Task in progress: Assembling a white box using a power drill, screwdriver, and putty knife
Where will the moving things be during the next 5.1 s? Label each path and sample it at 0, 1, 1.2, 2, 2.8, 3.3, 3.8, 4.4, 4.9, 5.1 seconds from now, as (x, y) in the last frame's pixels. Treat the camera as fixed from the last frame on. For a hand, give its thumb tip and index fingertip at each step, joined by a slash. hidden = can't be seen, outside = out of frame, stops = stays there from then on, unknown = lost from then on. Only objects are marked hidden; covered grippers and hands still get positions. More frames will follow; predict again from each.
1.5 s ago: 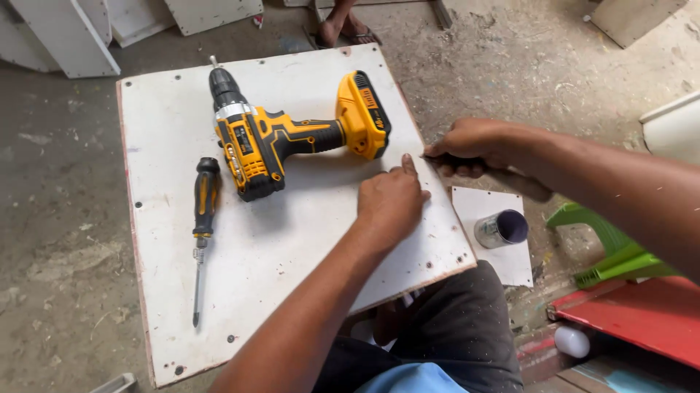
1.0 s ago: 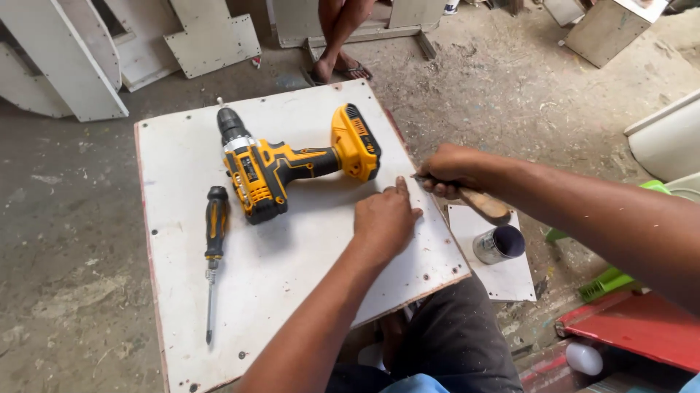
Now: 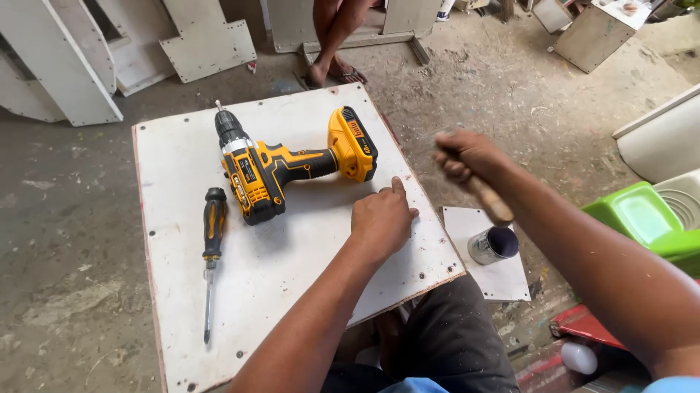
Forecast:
wooden-handled putty knife: (475, 183) (461, 201) (453, 200) (457, 192) (472, 147) (462, 143) (469, 199) (461, 183) (414, 168) (411, 172)
left hand: (414, 211)/(397, 180) (421, 205)/(390, 176) (420, 204)/(389, 175) (418, 208)/(392, 176) (419, 203)/(387, 170) (421, 206)/(389, 172) stops
right hand: (428, 147)/(434, 161) (425, 178)/(429, 186) (421, 179)/(423, 187) (413, 177)/(426, 190) (430, 174)/(423, 177) (428, 176)/(425, 181) (423, 175)/(428, 182) (419, 176)/(428, 184) (408, 170)/(413, 169) (410, 178)/(413, 173)

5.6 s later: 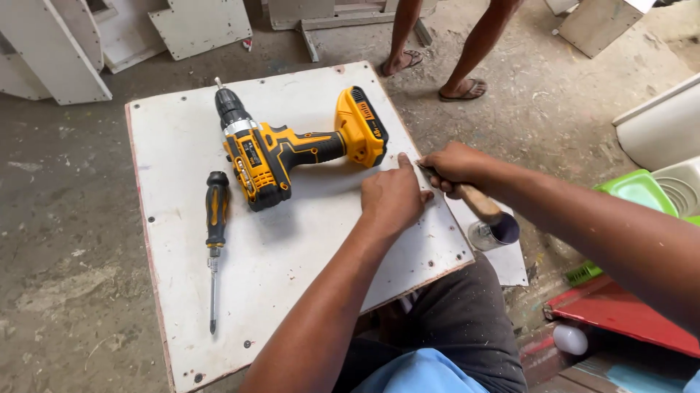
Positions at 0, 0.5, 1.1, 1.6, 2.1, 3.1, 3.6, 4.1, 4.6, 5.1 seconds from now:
wooden-handled putty knife: (459, 190) (461, 195) (550, 232) (518, 212) (409, 96) (409, 23) (402, 81) (444, 82) (435, 63) (424, 47)
white wooden box: (291, 221) (290, 218) (305, 218) (313, 214) (308, 209) (313, 208) (319, 210) (307, 207) (311, 210) (302, 205)
left hand: (430, 194)/(401, 157) (428, 194)/(400, 157) (438, 188)/(408, 156) (454, 182)/(433, 175) (445, 175)/(438, 186) (438, 187)/(443, 194) (447, 182)/(437, 193) (444, 180)/(436, 189) stops
right hand: (425, 161)/(433, 177) (422, 163)/(432, 184) (528, 168)/(532, 201) (505, 176)/(497, 185) (384, 81)/(388, 98) (381, 76)/(390, 75) (384, 79)/(394, 94) (416, 63)/(413, 63) (395, 83)/(397, 84) (393, 79)/(394, 78)

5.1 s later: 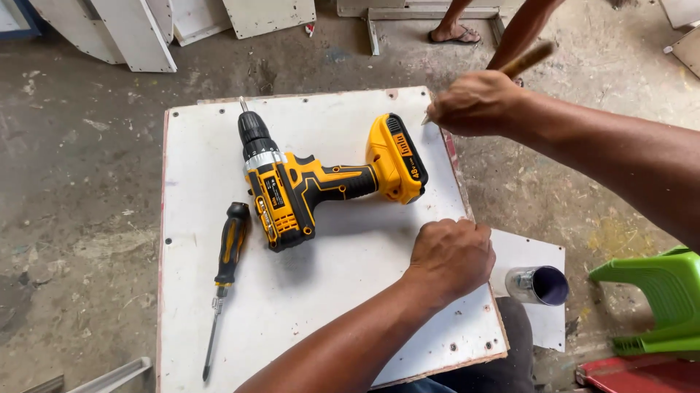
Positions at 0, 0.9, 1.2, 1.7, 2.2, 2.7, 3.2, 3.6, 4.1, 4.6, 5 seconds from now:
wooden-handled putty knife: (494, 79) (476, 136) (448, 105) (439, 101) (481, 55) (482, 137) (477, 135) (475, 118) (483, 139) (450, 108) (478, 138)
right hand: (449, 111)/(452, 108) (439, 108)/(441, 119) (436, 107)/(444, 117) (443, 107)/(446, 109) (440, 103)/(438, 106) (449, 92)/(453, 102) (444, 106)/(447, 122) (442, 104)/(445, 117) (436, 107)/(445, 117) (440, 109)/(438, 104) (445, 108)/(446, 125)

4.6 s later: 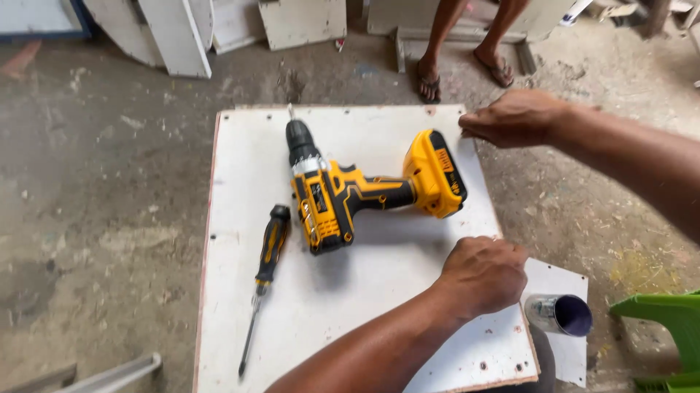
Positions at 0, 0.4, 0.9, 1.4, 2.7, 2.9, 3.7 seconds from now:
yellow and black power drill: (367, 192) (367, 192) (367, 192) (367, 192) (356, 181) (461, 146) outside
wooden-handled putty knife: (479, 129) (504, 159) (502, 142) (507, 154) (356, 278) stops
white wooden box: (357, 251) (356, 254) (347, 252) (349, 257) (362, 263) (358, 264) (368, 284)
left hand: (514, 267)/(507, 270) (515, 264)/(508, 264) (514, 266)/(511, 277) (512, 271)/(510, 268) (551, 273)/(547, 265) (550, 278)/(548, 269) (514, 298)/(505, 306)
right hand: (471, 129)/(468, 124) (475, 129)/(475, 145) (467, 128)/(469, 146) (461, 124)/(470, 142) (369, 200)/(341, 150) (464, 179)/(469, 157) outside

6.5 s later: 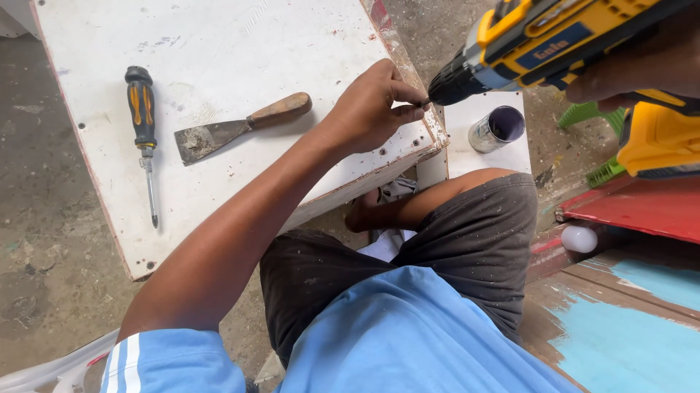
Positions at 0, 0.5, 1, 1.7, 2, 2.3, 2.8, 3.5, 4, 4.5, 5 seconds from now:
yellow and black power drill: hidden hidden (567, 55) (541, 5) (536, 1) (523, 10) (521, 15) (517, 10) (539, 39) (532, 23) (548, 23)
left hand: (424, 114)/(428, 103) (409, 108)/(420, 106) (400, 110)/(400, 116) outside outside (462, 6)/outside (460, 20)/outside (463, 28)/(431, 2) (333, 51)/(335, 9) (327, 32)/(325, 32) (325, 39)/(323, 50)

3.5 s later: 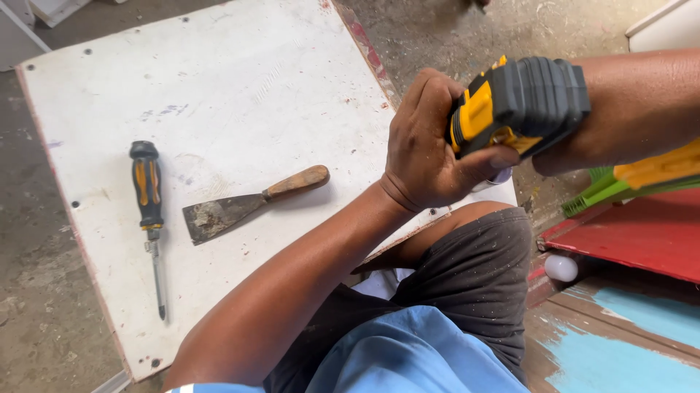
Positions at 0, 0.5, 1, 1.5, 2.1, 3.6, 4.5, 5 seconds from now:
yellow and black power drill: (541, 120) (553, 134) (545, 119) (562, 122) (572, 148) (537, 63) (516, 18) (505, 14)
left hand: (509, 157)/(462, 113) (345, 128)/(346, 88) (339, 111)/(336, 109) (338, 119)/(335, 127) (385, 79)/(391, 94) (392, 108)/(397, 103) (479, 3)/(439, 3) (467, 11)/(424, 6)
right hand: (547, 162)/(522, 156) (542, 173)/(482, 162) (537, 160)/(498, 157) (555, 166)/(540, 153) (544, 173)/(537, 158) (521, 98)/(501, 77) (494, 68)/(486, 67) (487, 69)/(488, 67)

